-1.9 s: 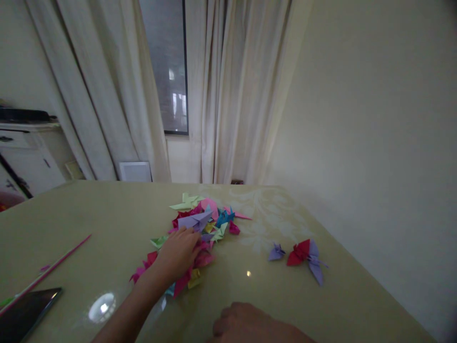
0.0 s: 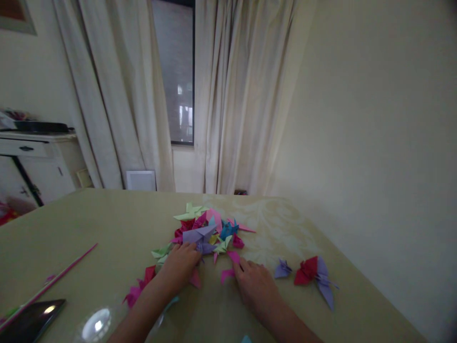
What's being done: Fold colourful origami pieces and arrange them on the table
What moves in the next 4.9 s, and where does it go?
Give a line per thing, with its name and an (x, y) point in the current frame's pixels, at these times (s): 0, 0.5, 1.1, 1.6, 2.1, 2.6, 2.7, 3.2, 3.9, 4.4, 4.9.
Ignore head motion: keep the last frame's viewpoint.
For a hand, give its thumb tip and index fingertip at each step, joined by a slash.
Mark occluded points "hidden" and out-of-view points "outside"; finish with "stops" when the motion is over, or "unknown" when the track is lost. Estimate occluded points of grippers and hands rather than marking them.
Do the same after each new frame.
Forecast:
magenta paper pinwheel: (236, 267) (231, 281) (238, 286) stops
pink paper crane: (195, 277) (196, 252) (267, 233) (289, 259) stops
lavender paper crane: (206, 248) (206, 248) (213, 255) (213, 265) (216, 261) (265, 253) (279, 250) (295, 275) (300, 274) stops
lavender paper airplane: (199, 235) (199, 235) (199, 235) (199, 235) (199, 235) (207, 241) (204, 244) (195, 238) (237, 253) (242, 255) (234, 285)
left hand: (192, 264)/(199, 268) (197, 241)/(202, 242) (205, 261)/(210, 246) (202, 252)/(208, 255) (207, 262)/(210, 266) (196, 245)/(203, 232) (189, 247)/(197, 234) (193, 238)/(195, 229) (234, 260)/(238, 247) (234, 256)/(234, 244) (222, 261)/(226, 254)
right hand: (244, 276)/(233, 269) (222, 287)/(220, 276) (267, 241)/(264, 239) (289, 258)/(285, 249) (232, 277)/(230, 257) (268, 252)/(268, 262) (282, 251)/(284, 263) (302, 271)/(298, 263) (242, 245)/(235, 235) (238, 262)/(238, 260) (240, 292)/(237, 289)

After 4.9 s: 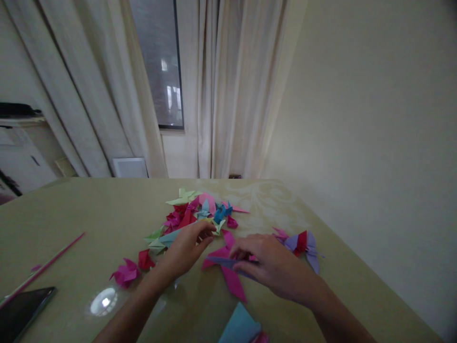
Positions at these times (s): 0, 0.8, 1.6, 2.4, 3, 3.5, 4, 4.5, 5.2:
lavender paper airplane: (225, 262) (221, 332) (239, 322) stops
pale green paper crane: (218, 227) hidden (263, 215) (248, 225) (257, 213) (263, 210) (284, 211) (299, 249) (299, 249)
light blue paper crane: (163, 275) (163, 275) (163, 275) (163, 275) (163, 275) (163, 275) (168, 265) (192, 240) (251, 229)
small blue origami piece: (175, 249) (175, 249) (175, 249) (179, 250) (198, 248) (201, 240) stops
left hand: (215, 240)/(219, 234) (214, 240)/(218, 228) (222, 269)/(225, 270) (174, 250)/(176, 246) (191, 247)/(188, 244) (174, 244)/(176, 241) (162, 262)/(169, 255) (191, 240)/(191, 244) (196, 228)/(200, 225)
right hand: (233, 267)/(229, 264) (213, 322)/(211, 312) (268, 213)/(265, 217) (253, 220)/(251, 223) (263, 211)/(262, 212) (270, 205)/(270, 205) (289, 205)/(285, 205) (289, 219)/(284, 221) (257, 228)/(249, 222)

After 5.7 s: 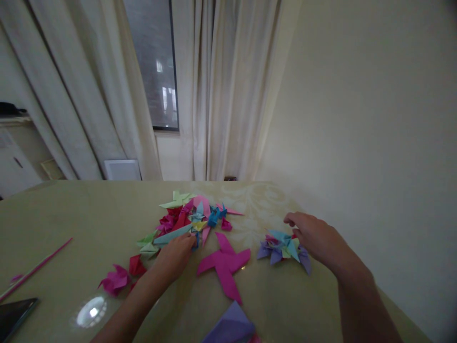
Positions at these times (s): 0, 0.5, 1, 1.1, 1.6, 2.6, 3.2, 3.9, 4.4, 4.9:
magenta paper pinwheel: (224, 263) (224, 263) (224, 262) (220, 261) (213, 264) stops
small blue origami piece: (196, 239) (230, 244) (250, 220) (250, 217) (251, 223) stops
light blue paper airplane: (172, 235) (172, 235) (172, 235) (172, 235) (179, 233) (227, 291) (244, 307) (223, 317) (223, 317) hidden
red paper airplane: (181, 221) (181, 221) (181, 221) (181, 221) (181, 221) (181, 221) (181, 221) (176, 221) (219, 254) (237, 313)
left hand: (187, 246)/(193, 250) (223, 256)/(227, 253) (213, 265)/(220, 265) (208, 261)/(215, 263) (167, 240)/(173, 236) (224, 324)/(231, 317) (229, 318)/(235, 315) (166, 232)/(168, 233) (206, 264)/(206, 265) (214, 321)/(213, 324)
right hand: (297, 228)/(287, 226) (229, 249)/(222, 246) (255, 219)/(251, 221) (255, 218)/(251, 219) (255, 221)/(254, 223) (232, 285)/(226, 288) (235, 296)/(226, 306) (216, 261)/(216, 257) (226, 253)/(227, 259) (227, 306)/(220, 307)

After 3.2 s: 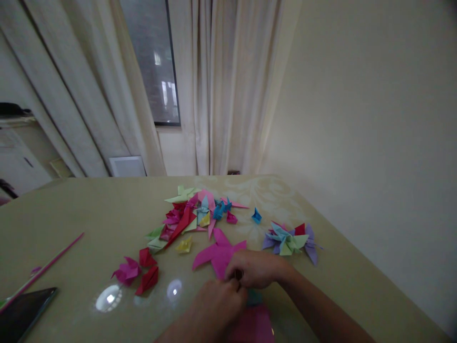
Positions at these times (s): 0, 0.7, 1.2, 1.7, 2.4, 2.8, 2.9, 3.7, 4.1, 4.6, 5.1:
magenta paper pinwheel: (221, 254) (221, 254) (221, 254) (221, 254) (220, 255) (226, 249) (226, 243) stops
light blue paper airplane: (251, 296) (231, 306) (231, 306) hidden hidden hidden hidden hidden hidden hidden hidden
red paper airplane: (180, 227) (182, 215) (225, 246) (245, 302) (240, 318) stops
pink paper airplane: hidden hidden (176, 227) (176, 227) (176, 227) (205, 231) (204, 230) (238, 283) (244, 320) (232, 334) (232, 334)
left hand: (237, 306)/(243, 304) (173, 226)/(175, 226) (213, 256)/(213, 257) (222, 309)/(222, 312) (205, 251)/(217, 240) (191, 241)/(201, 235) (189, 240)/(200, 233) (221, 324)/(221, 279) (227, 340)/(230, 303) (178, 237)/(186, 232) (188, 239)/(191, 242)
right hand: (242, 286)/(233, 295) (223, 253)/(222, 249) (232, 246)/(234, 251) (235, 296)/(228, 296) (227, 263)/(223, 259) (234, 258)/(231, 253) (234, 255)/(230, 250) (241, 262)/(244, 271) (241, 311)/(239, 307) (233, 289)/(233, 280) (227, 287)/(228, 279)

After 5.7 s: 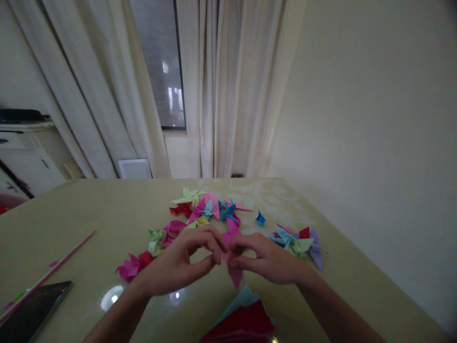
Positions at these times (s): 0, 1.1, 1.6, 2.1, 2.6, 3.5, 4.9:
red paper airplane: (241, 321) hidden (249, 329) (232, 322) (239, 306) hidden (209, 305)
pink paper airplane: (236, 335) hidden (241, 328) (244, 339) (238, 306) (225, 314) (201, 327)
pink paper airplane: (233, 265) (256, 341) (244, 319) (244, 336) (233, 304) (220, 310) (202, 321)
light blue paper airplane: (243, 296) (240, 308) (242, 298) (238, 305) (237, 275) hidden hidden
magenta paper crane: (174, 228) (174, 228) (174, 228) (174, 228) (174, 228) (174, 228) (343, 252)
magenta paper crane: (129, 268) (129, 268) (129, 268) (129, 268) (129, 268) (129, 268) (138, 263)
left hand: (221, 252)/(225, 255) (203, 340)/(227, 313) (216, 342)/(221, 290) (207, 337)/(225, 310) (224, 322)/(226, 300) (213, 329)/(207, 308) (146, 265)/(147, 259)
right hand: (229, 258)/(226, 256) outside/(248, 297) (259, 307)/(259, 316) (246, 325)/(234, 329) (255, 286)/(237, 256) (181, 249)/(179, 230) (333, 252)/(337, 250)

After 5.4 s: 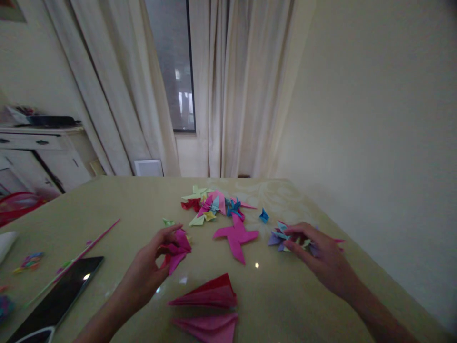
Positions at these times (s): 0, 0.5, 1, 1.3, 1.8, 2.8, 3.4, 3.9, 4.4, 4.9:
magenta paper crane: (178, 248) (240, 245) (308, 230) stops
red origami piece: (170, 256) (170, 253) (171, 250) (180, 248) (242, 217) (255, 214) stops
small pale green origami piece: hidden hidden hidden hidden hidden (174, 238) (189, 258) (262, 194) (263, 211) hidden
small green origami piece: (169, 223) (169, 223) (169, 223) (169, 223) (169, 223) (169, 223) (169, 223) (174, 228) (177, 218) (242, 199)
left hand: (182, 252)/(183, 229) (191, 252)/(194, 232) (175, 254)/(172, 242) (185, 253)/(185, 243) (205, 234)/(202, 215) (180, 236)/(182, 232) (184, 241)/(194, 238) (180, 236)/(177, 224) (182, 223)/(182, 211) (200, 219)/(200, 204)
right hand: (286, 240)/(284, 234) (243, 246)/(242, 248) (319, 223)/(321, 222) (257, 235)/(255, 234) (231, 215)/(232, 206) (198, 226)/(199, 224) (191, 254)/(180, 255) (266, 188)/(262, 191) (253, 192)/(251, 194) (247, 198)/(244, 199)

